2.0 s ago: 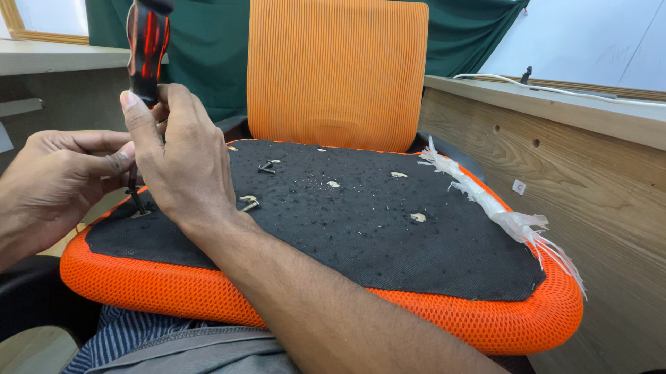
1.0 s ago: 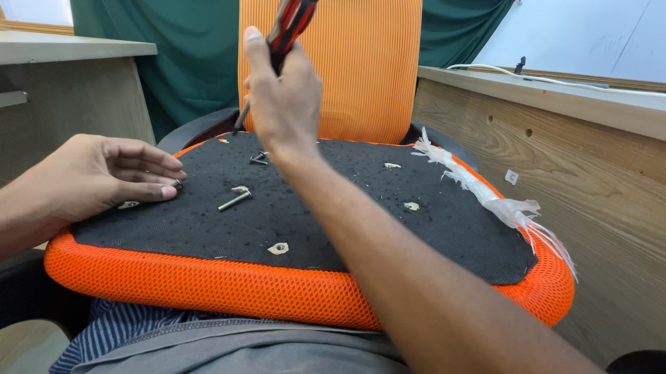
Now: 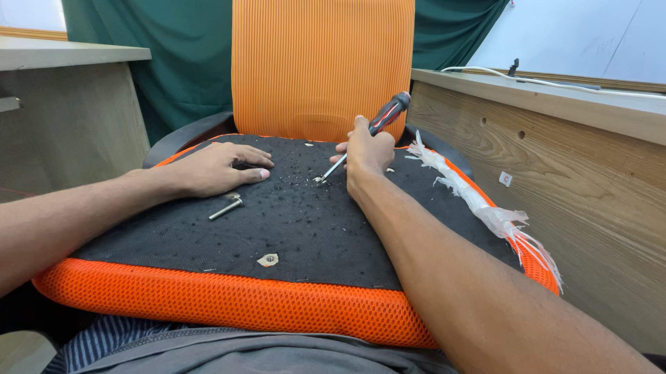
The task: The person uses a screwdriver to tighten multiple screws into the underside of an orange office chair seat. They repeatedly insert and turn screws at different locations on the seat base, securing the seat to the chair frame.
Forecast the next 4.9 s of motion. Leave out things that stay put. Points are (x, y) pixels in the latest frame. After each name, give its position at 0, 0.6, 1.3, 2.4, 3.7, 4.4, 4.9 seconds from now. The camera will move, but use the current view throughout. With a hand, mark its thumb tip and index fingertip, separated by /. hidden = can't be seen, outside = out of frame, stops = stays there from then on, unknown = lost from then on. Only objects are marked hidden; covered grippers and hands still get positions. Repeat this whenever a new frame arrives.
red and black screwdriver: (369, 132) (362, 139) (343, 144) (338, 153) (335, 159) (335, 144) (328, 146)
silver bolt: (225, 210) (225, 210) (225, 210) (221, 185) (235, 187) (231, 185) hidden
left hand: (267, 175)/(271, 166) (260, 177)/(263, 172) (247, 175)/(256, 172) (225, 192)/(230, 183) (238, 189)/(236, 182) (228, 178)/(229, 164) (241, 193)/(243, 189)
right hand: (361, 118)/(353, 136) (357, 121)/(347, 143) (332, 140)/(357, 133) (334, 139)/(331, 152) (332, 138)/(332, 149) (331, 127)/(328, 143) (339, 141)/(321, 138)

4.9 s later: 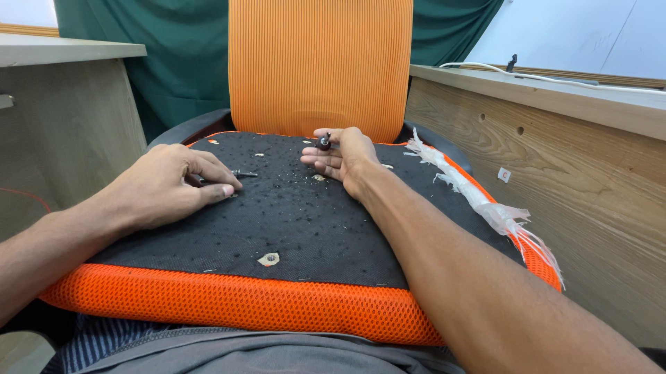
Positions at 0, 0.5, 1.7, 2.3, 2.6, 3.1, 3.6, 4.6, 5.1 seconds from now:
red and black screwdriver: (324, 142) (327, 104) (217, 104) (233, 108) (250, 105) (268, 93) (272, 92) (250, 96) (238, 114)
left hand: (236, 190)/(238, 186) (228, 197)/(232, 189) (195, 184)/(200, 178) (197, 186)/(207, 173) (224, 191)/(229, 172) (231, 189)/(227, 187) (232, 194)/(227, 186) (173, 180)/(196, 181) (176, 181)/(199, 185)
right hand: (336, 137)/(317, 134) (315, 106)/(320, 108) (196, 127)/(215, 140) (211, 132)/(231, 141) (223, 125)/(243, 139) (238, 107)/(250, 124) (241, 106)/(254, 123) (221, 120)/(237, 135) (216, 132)/(235, 149)

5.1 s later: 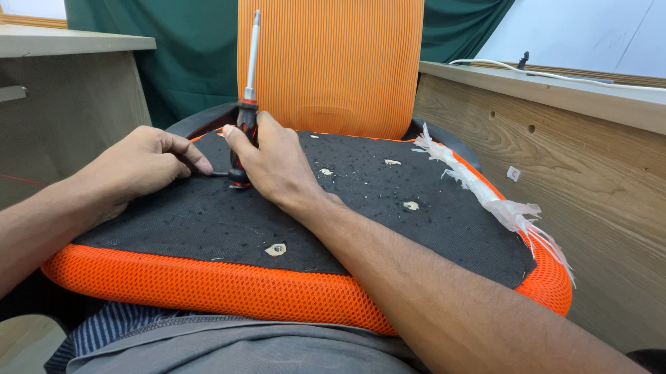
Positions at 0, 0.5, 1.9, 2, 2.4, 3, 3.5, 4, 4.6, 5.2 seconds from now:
red and black screwdriver: (248, 106) (273, 85) (228, 107) (248, 83) (255, 94) (272, 89) (300, 102) (288, 117) (293, 121) (295, 119)
silver bolt: (240, 173) (244, 167) hidden hidden (232, 178) (240, 174) (248, 167) (226, 150) (230, 127) (230, 136)
left hand: (185, 172)/(208, 176) (199, 173)/(210, 178) (204, 174)/(215, 178) (202, 173)/(213, 180) (201, 175)/(213, 179) (237, 187)/(229, 180) (247, 185)/(235, 174) (228, 163)/(232, 156) (214, 133)/(214, 118) (226, 147)/(225, 129)
right hand: (226, 123)/(244, 142) (241, 110)/(254, 129) (212, 134)/(236, 137) (221, 123)/(239, 134) (224, 120)/(241, 131) (238, 111)/(254, 127) (269, 104)/(266, 126) (280, 99)/(272, 118) (285, 99)/(277, 120) (278, 101)/(266, 120)

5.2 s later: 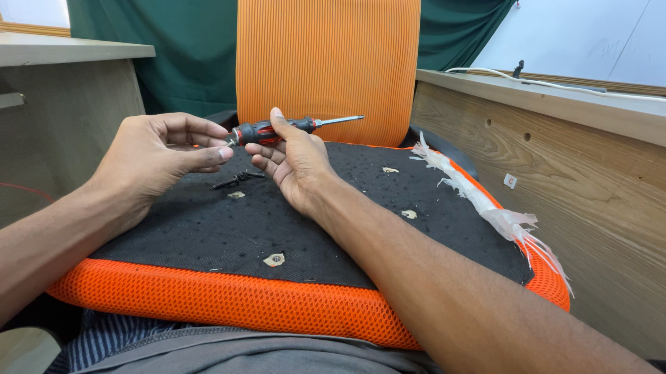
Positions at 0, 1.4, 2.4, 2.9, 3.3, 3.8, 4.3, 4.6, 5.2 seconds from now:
red and black screwdriver: (293, 127) (289, 96) (282, 71) (278, 73) (284, 70) (329, 59) (303, 59) (299, 80) (314, 121)
silver bolt: (229, 143) (234, 175) (264, 175) (269, 178) (274, 173) (302, 150) (274, 156) (247, 149) (241, 162)
left hand: (224, 156)/(223, 138) (232, 168)/(235, 144) (261, 159)/(261, 147) (260, 162)/(264, 145) (265, 177)/(262, 151) (268, 184)/(265, 163) (277, 179)/(269, 166) (260, 157)/(267, 165) (253, 147)/(265, 165)
right hand: (276, 109)/(265, 128) (254, 102)/(259, 117) (256, 89)/(268, 109) (251, 93)/(266, 112) (258, 88)/(271, 108) (304, 67)/(309, 90) (275, 71)/(280, 95) (273, 73)/(272, 105) (325, 109)/(314, 122)

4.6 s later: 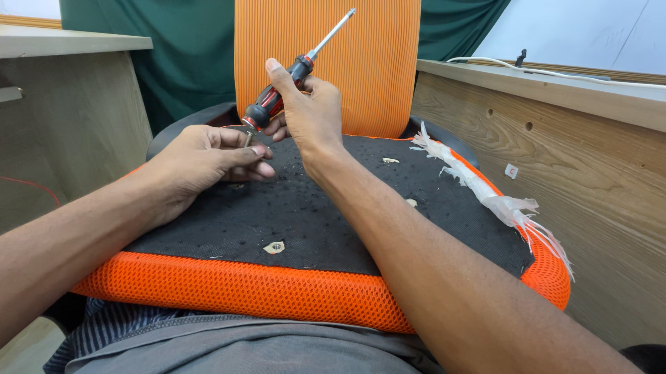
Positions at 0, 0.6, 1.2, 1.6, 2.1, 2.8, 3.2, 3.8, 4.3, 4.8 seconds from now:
red and black screwdriver: (299, 70) (314, 112) (304, 126) (303, 126) (281, 104) (272, 104) (243, 103) (246, 106) (236, 103) (227, 94)
silver bolt: (248, 140) (241, 153) (237, 168) (235, 177) (236, 181) (237, 170) hidden hidden hidden hidden
left hand: (261, 148)/(268, 156) (253, 138)/(266, 156) (244, 167)/(244, 157) (246, 179)/(244, 167) (238, 169)/(240, 165) (220, 153)/(223, 151) (186, 161)/(183, 169) (186, 174)/(183, 175) stops
right hand: (272, 63)/(272, 95) (325, 100)/(314, 113) (289, 115)/(288, 140) (288, 117)/(289, 142) (254, 109)/(267, 139) (244, 115)/(260, 140) (217, 122)/(238, 139) (220, 123)/(242, 138) (212, 125)/(235, 141) (205, 121)/(227, 136)

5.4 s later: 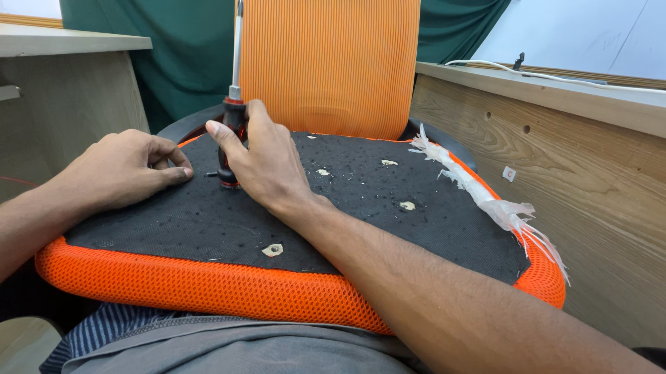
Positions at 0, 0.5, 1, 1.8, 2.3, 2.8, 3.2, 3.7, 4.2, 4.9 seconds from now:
red and black screwdriver: (234, 105) (230, 105) (237, 105) (230, 103) (227, 107) (223, 107) (232, 94) (242, 93) (238, 86) (226, 105)
right hand: (210, 121)/(232, 132) (211, 121)/(230, 128) (218, 116)/(238, 120) (216, 123)/(235, 128) (212, 126)/(231, 123) (204, 131)/(226, 117) (208, 125)/(227, 128) (216, 121)/(236, 128) (213, 115)/(233, 117) (207, 125)/(227, 119)

